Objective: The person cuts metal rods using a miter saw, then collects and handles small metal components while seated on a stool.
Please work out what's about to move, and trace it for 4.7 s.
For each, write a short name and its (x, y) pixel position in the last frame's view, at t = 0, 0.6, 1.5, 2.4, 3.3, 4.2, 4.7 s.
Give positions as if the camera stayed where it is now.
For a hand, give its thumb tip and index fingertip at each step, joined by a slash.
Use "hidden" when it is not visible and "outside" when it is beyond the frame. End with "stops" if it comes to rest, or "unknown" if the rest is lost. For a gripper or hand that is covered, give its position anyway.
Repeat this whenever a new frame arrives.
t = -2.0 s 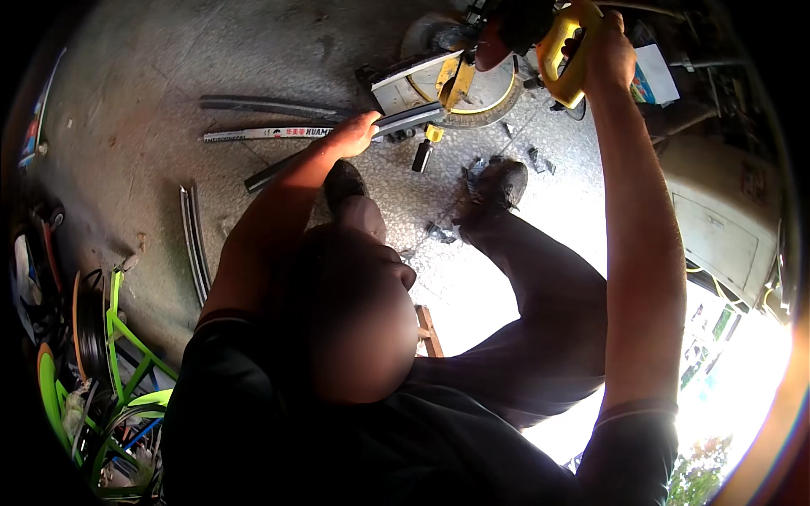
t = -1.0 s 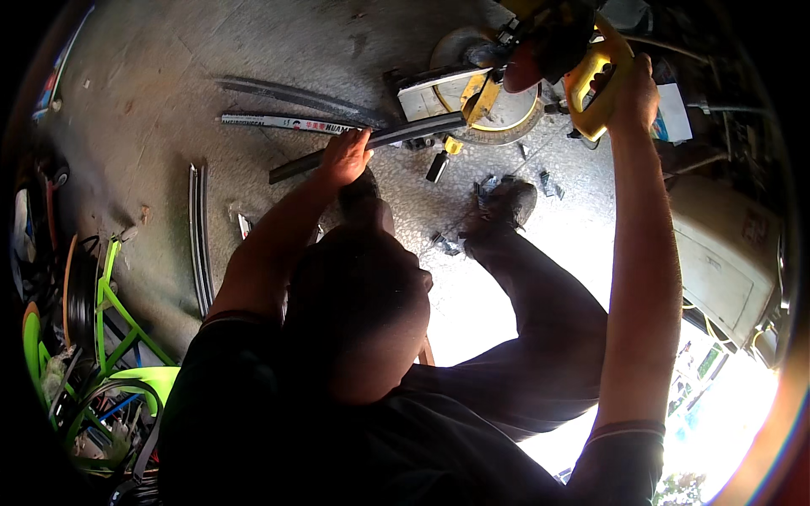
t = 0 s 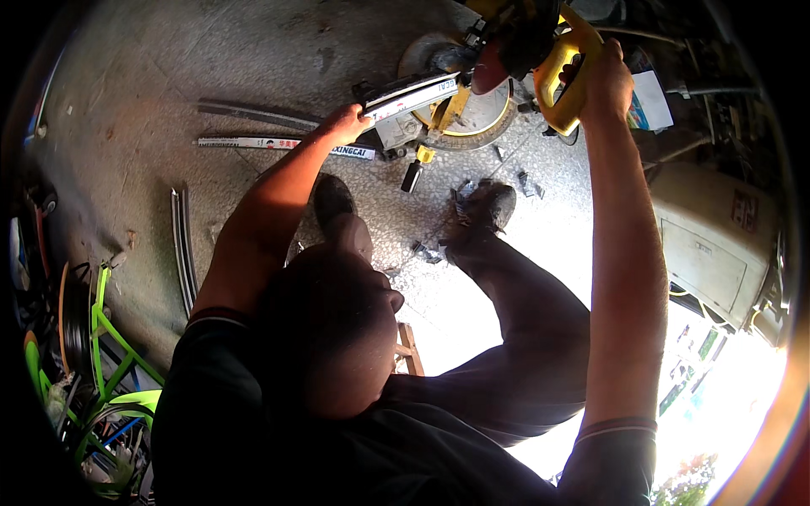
miter saw head with yellow handle: (534, 53) (536, 55) (535, 54) (528, 55) (500, 91) (492, 98) (511, 74)
right hand: (610, 44)/(583, 50) (612, 47)/(583, 49) (611, 48)/(582, 49) (596, 60)/(570, 59) (525, 152)/(500, 151) (502, 165)/(488, 158) (562, 114)/(529, 118)

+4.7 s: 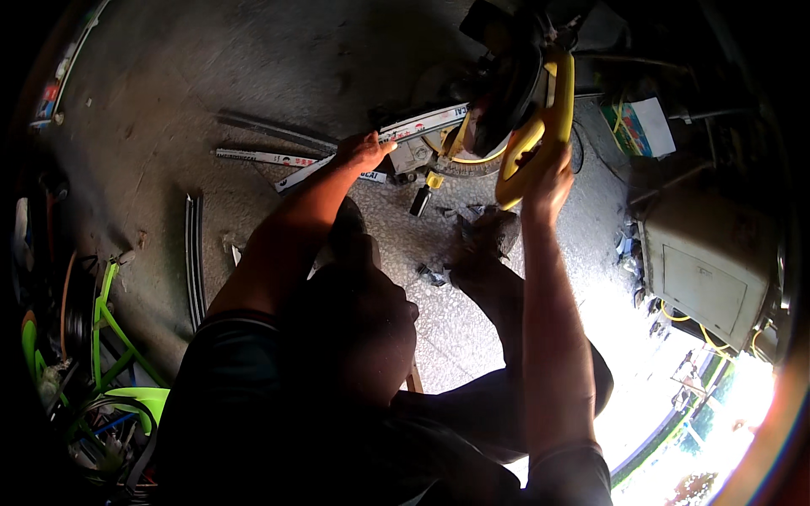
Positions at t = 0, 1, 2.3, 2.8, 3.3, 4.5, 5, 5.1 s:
dark metal profile with white printed film: (371, 142) (226, 143) (347, 171) (369, 144) (377, 139) (380, 138) (374, 143) (374, 142)
miter saw head with yellow handle: (519, 104) (555, 72) (555, 72) (555, 72) (555, 72) (540, 86) (510, 117) (509, 119)
left hand: (395, 145)/(375, 139) (293, 176)/(267, 115) (363, 183)/(344, 164) (382, 154)/(370, 137) (391, 149)/(373, 140) stops
right hand: (566, 142)/(535, 146) (404, 171)/(436, 137) (665, 143)/(635, 139) (664, 150)/(637, 146) (660, 133)/(639, 131) (602, 95)/(579, 98) (534, 177)/(508, 173) (529, 180)/(507, 172)

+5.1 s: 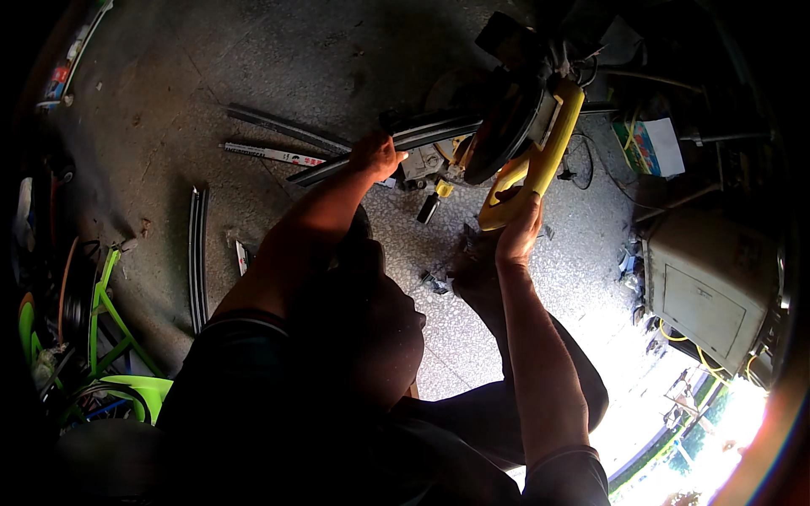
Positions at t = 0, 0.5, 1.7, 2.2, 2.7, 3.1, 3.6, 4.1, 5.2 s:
dark metal profile with white printed film: (383, 147) (384, 147) (362, 190) (332, 216) (212, 276) (198, 249) stops
dark metal profile with white printed film: (304, 159) (304, 159) (304, 159) (304, 159) (304, 159) (304, 159) (308, 164) (284, 189) (294, 216)
miter saw head with yellow handle: (521, 133) (513, 134) (553, 106) (560, 93) (566, 96) (565, 95) (561, 100) (561, 97) (560, 88)
left hand: (406, 154)/(385, 145) (406, 154)/(384, 145) (388, 191)/(374, 176) (355, 216)/(344, 204) (227, 280)/(220, 280) (228, 238)/(211, 230) (312, 160)/(315, 155) (301, 192)/(298, 185) (305, 209)/(297, 224)
right hand: (538, 196)/(516, 186) (525, 202)/(507, 192) (625, 103)/(598, 111) (607, 91)/(618, 98) (638, 91)/(622, 91) (634, 89)/(616, 91) (633, 91)/(615, 93) (629, 82)/(610, 86) (625, 81)/(604, 96)

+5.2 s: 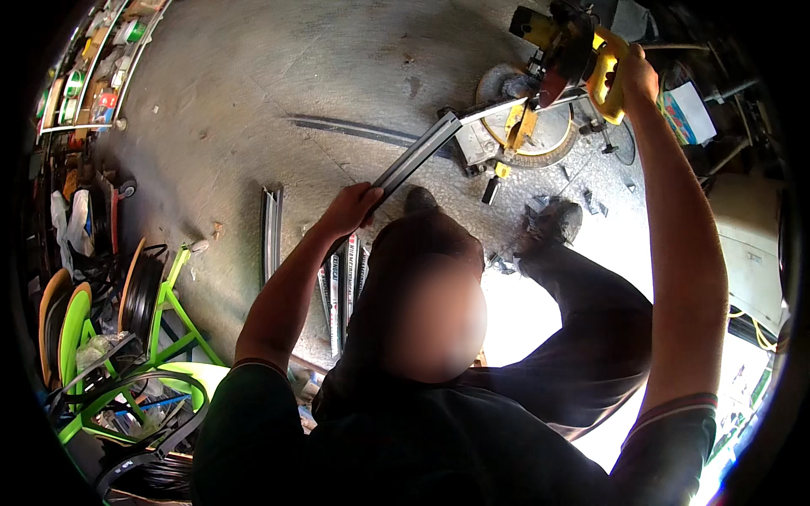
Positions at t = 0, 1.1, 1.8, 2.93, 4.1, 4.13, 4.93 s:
dark metal profile with white printed film: (373, 192) (448, 145) (450, 139) stops
miter saw head with yellow handle: (582, 63) (588, 66) (589, 68) (588, 66) (558, 107) stops
left hand: (381, 190)/(374, 205) (444, 158)/(440, 144) (446, 155)/(435, 138) (459, 145)/(443, 140) stops
right hand: (633, 46)/(622, 65) (635, 51)/(620, 65) (633, 49)/(617, 58) (633, 51)/(614, 54) (581, 161)/(564, 162) (580, 161)/(563, 162) (569, 168)/(556, 169)

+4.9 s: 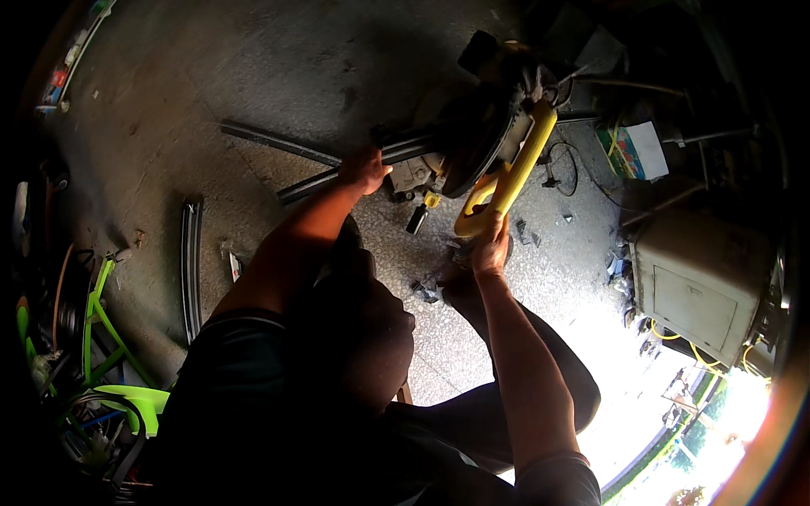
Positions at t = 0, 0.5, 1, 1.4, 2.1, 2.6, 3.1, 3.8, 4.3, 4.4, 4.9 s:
dark metal profile with white printed film: (372, 162) (353, 170) (283, 174) (256, 109) (314, 135) (356, 173) (366, 165) (369, 160) stops
miter saw head with yellow handle: (496, 145) (535, 104) (553, 102) (553, 102) (553, 102) (553, 102) (553, 102) (553, 102) (553, 102) (553, 102) (545, 101)
left hand: (390, 166)/(374, 157) (372, 177)/(355, 162) (298, 179)/(279, 158) (210, 169)/(150, 115) (335, 153)/(308, 142) (364, 184)/(359, 162) (365, 174)/(367, 155) (374, 176)/(361, 155) (385, 168)/(371, 156) stops
right hand: (503, 209)/(488, 204) (604, 102)/(573, 115) (430, 159)/(450, 113) (395, 205)/(435, 181) (525, 179)/(528, 160) (630, 185)/(609, 180) (598, 193)/(584, 194) (614, 191)/(594, 189) (619, 186)/(603, 182) (628, 175)/(613, 171) (599, 87)/(581, 85)

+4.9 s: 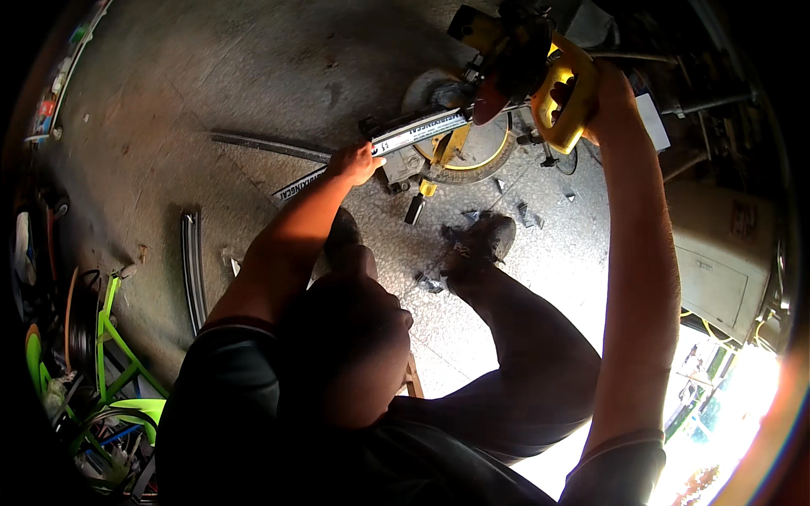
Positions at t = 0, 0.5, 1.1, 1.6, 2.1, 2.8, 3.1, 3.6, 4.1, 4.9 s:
dark metal profile with white printed film: (367, 152) (371, 150) (367, 153) (366, 153) (367, 154) (358, 156) (309, 209) (197, 289) (208, 271) (208, 271)
dark gray metal profile: (285, 148) (285, 148) (285, 148) (285, 148) (285, 148) (285, 148) (285, 148) (285, 148) (292, 150) (326, 178)
miter saw head with yellow handle: (535, 78) (526, 90) (497, 123) (493, 123) (487, 129) (512, 93) (522, 89) (526, 88) (523, 84) (532, 85)
left hand: (384, 160)/(369, 149) (385, 161)/(370, 150) (388, 163)/(373, 150) (386, 161)/(369, 151) (386, 161)/(370, 151) (382, 166)/(368, 155) (326, 220)/(309, 208) (215, 284)/(194, 278) (306, 158)/(306, 147) (330, 184)/(332, 171)
right hand: (592, 60)/(573, 60) (584, 98)/(558, 102) (521, 184)/(497, 182) (513, 187)/(495, 182) (499, 197)/(486, 188) (585, 100)/(558, 109) (604, 69)/(578, 81) (605, 70)/(583, 78) (604, 63)/(579, 70) (600, 65)/(575, 70)

